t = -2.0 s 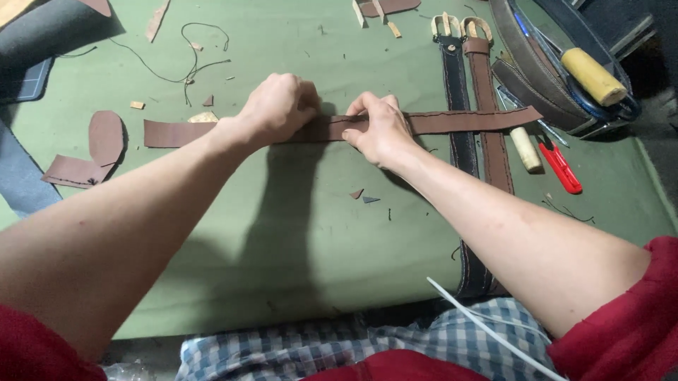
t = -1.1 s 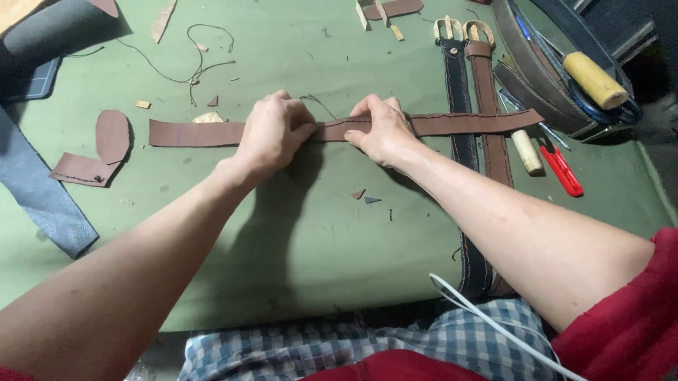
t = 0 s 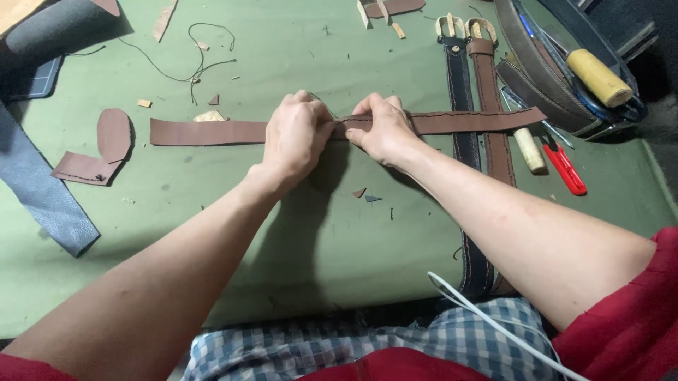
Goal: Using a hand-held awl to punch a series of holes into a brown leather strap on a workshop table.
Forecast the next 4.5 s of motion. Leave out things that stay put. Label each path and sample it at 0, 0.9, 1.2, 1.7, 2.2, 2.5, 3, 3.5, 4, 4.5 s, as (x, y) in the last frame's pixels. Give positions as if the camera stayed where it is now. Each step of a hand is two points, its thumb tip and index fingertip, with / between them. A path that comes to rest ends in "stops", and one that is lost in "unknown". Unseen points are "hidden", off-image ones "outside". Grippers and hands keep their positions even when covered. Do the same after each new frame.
awl with pale wooden handle: (528, 147) (528, 147) (528, 147) (528, 147) (524, 137) (573, 157) (378, 109) (376, 109) (378, 117) (352, 143)
left hand: (328, 128)/(328, 128) (331, 123)/(332, 119) (331, 123)/(334, 122) (328, 123)/(331, 124) (328, 123)/(331, 123) (329, 123)/(332, 123) (320, 126)/(320, 112) (326, 116)/(330, 108) (332, 122)/(332, 119) (335, 126)/(336, 123)
right hand: (350, 137)/(355, 119) (350, 137)/(356, 119) (416, 104)/(416, 88) (561, 153)/(567, 154) (513, 144)/(531, 142) (554, 151)/(598, 182) (363, 128)/(367, 120) (366, 114)/(370, 121) (373, 112)/(372, 112) (352, 140)/(348, 137)

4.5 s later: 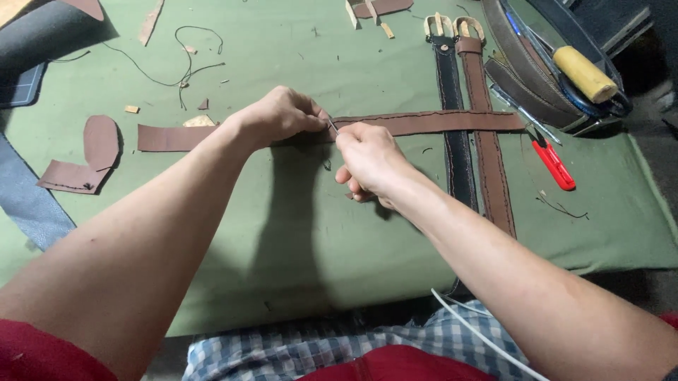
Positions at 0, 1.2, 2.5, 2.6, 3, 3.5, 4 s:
awl with pale wooden handle: (343, 146) (348, 157) (362, 147) (354, 157) (360, 162) (369, 163) (358, 170)
right hand: (344, 143)/(340, 139) (345, 146)/(338, 143) (343, 132)/(332, 143) (344, 132)/(344, 134) (337, 132)/(349, 116) (337, 132)/(342, 115) (335, 137)/(334, 118)

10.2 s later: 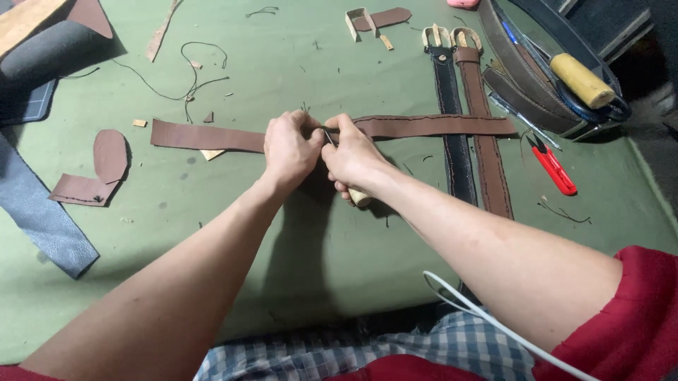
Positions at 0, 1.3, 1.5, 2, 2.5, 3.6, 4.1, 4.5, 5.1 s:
long brown leather strap: (332, 135) (330, 114) (332, 115) (330, 116) (327, 108) (320, 109) (323, 114) (333, 111) (325, 116)
awl with pale wooden handle: (355, 192) (336, 145) (336, 144) (328, 144) (320, 134) hidden (336, 174) (349, 171) (330, 175)
left hand: (319, 135)/(320, 132) (319, 111)/(309, 124) (320, 109)/(311, 123) (316, 118)/(316, 133) (310, 117)/(303, 133) (304, 117)/(301, 127) (311, 112)/(311, 129) (313, 119)/(316, 122) (306, 115)/(303, 128)
right hand: (330, 145)/(328, 131) (337, 151)/(338, 161) (339, 155)/(339, 169) (323, 129)/(331, 146) (319, 118)/(331, 132) (309, 135)/(316, 144) (310, 129)/(321, 142) (326, 130)/(336, 153) (388, 121)/(387, 102)

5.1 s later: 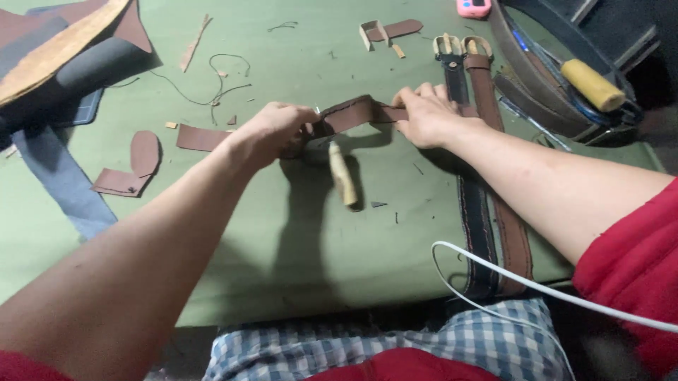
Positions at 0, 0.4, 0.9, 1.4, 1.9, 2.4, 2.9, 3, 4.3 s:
long brown leather strap: (337, 119) (349, 131) (371, 144) (361, 141) (364, 143) (365, 141) (367, 145) (367, 144) (364, 138)
awl with pale wooden handle: (340, 173) (301, 173) (344, 180) (348, 185) (396, 153) (400, 172) (400, 190) (400, 190) (392, 177)
left hand: (318, 117)/(316, 128) (314, 117)/(288, 113) (344, 138)/(334, 136) (319, 139)/(311, 131) (351, 164)/(347, 154) (369, 192)/(366, 186) (354, 123)/(356, 128) (353, 126)/(355, 127) (353, 126)/(349, 129)
right hand: (397, 124)/(396, 106) (443, 106)/(453, 114) (383, 137)/(376, 129) (346, 156)/(366, 166) (371, 141)/(375, 148) (365, 158)/(373, 157) (372, 161)/(377, 158) (372, 160)/(377, 158) (372, 146)/(375, 151)

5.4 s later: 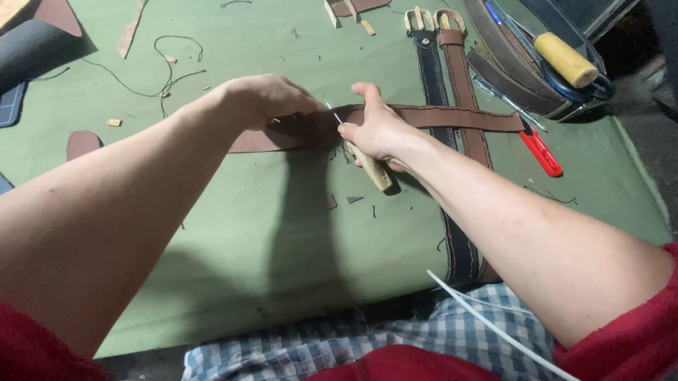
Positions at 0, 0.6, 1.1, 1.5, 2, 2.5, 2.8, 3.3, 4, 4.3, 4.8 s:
long brown leather strap: (334, 121) (334, 122) (335, 120) (336, 116) (333, 119) (329, 119) (308, 128) (321, 127) (313, 128) stops
awl with pale wooden handle: (369, 163) (369, 161) (369, 160) (370, 159) (370, 157) (368, 158) (345, 168) (336, 170) (324, 150) (326, 170) (334, 180)
left hand: (317, 109)/(318, 110) (322, 112)/(323, 118) (325, 113)/(325, 120) (306, 103)/(318, 110) (279, 96)/(279, 94) (220, 123)/(218, 114) (217, 118)/(210, 87) (306, 125)/(303, 120) (306, 128)/(305, 126) stops
right hand: (344, 128)/(360, 94) (343, 126)/(343, 107) (346, 124)/(344, 106) (348, 120)/(342, 107) (348, 120)/(346, 108) (339, 127)/(350, 109) (319, 141)/(331, 116) (309, 148)/(326, 113) (307, 149)/(312, 133) (317, 139)/(319, 133) (322, 134)/(317, 130)

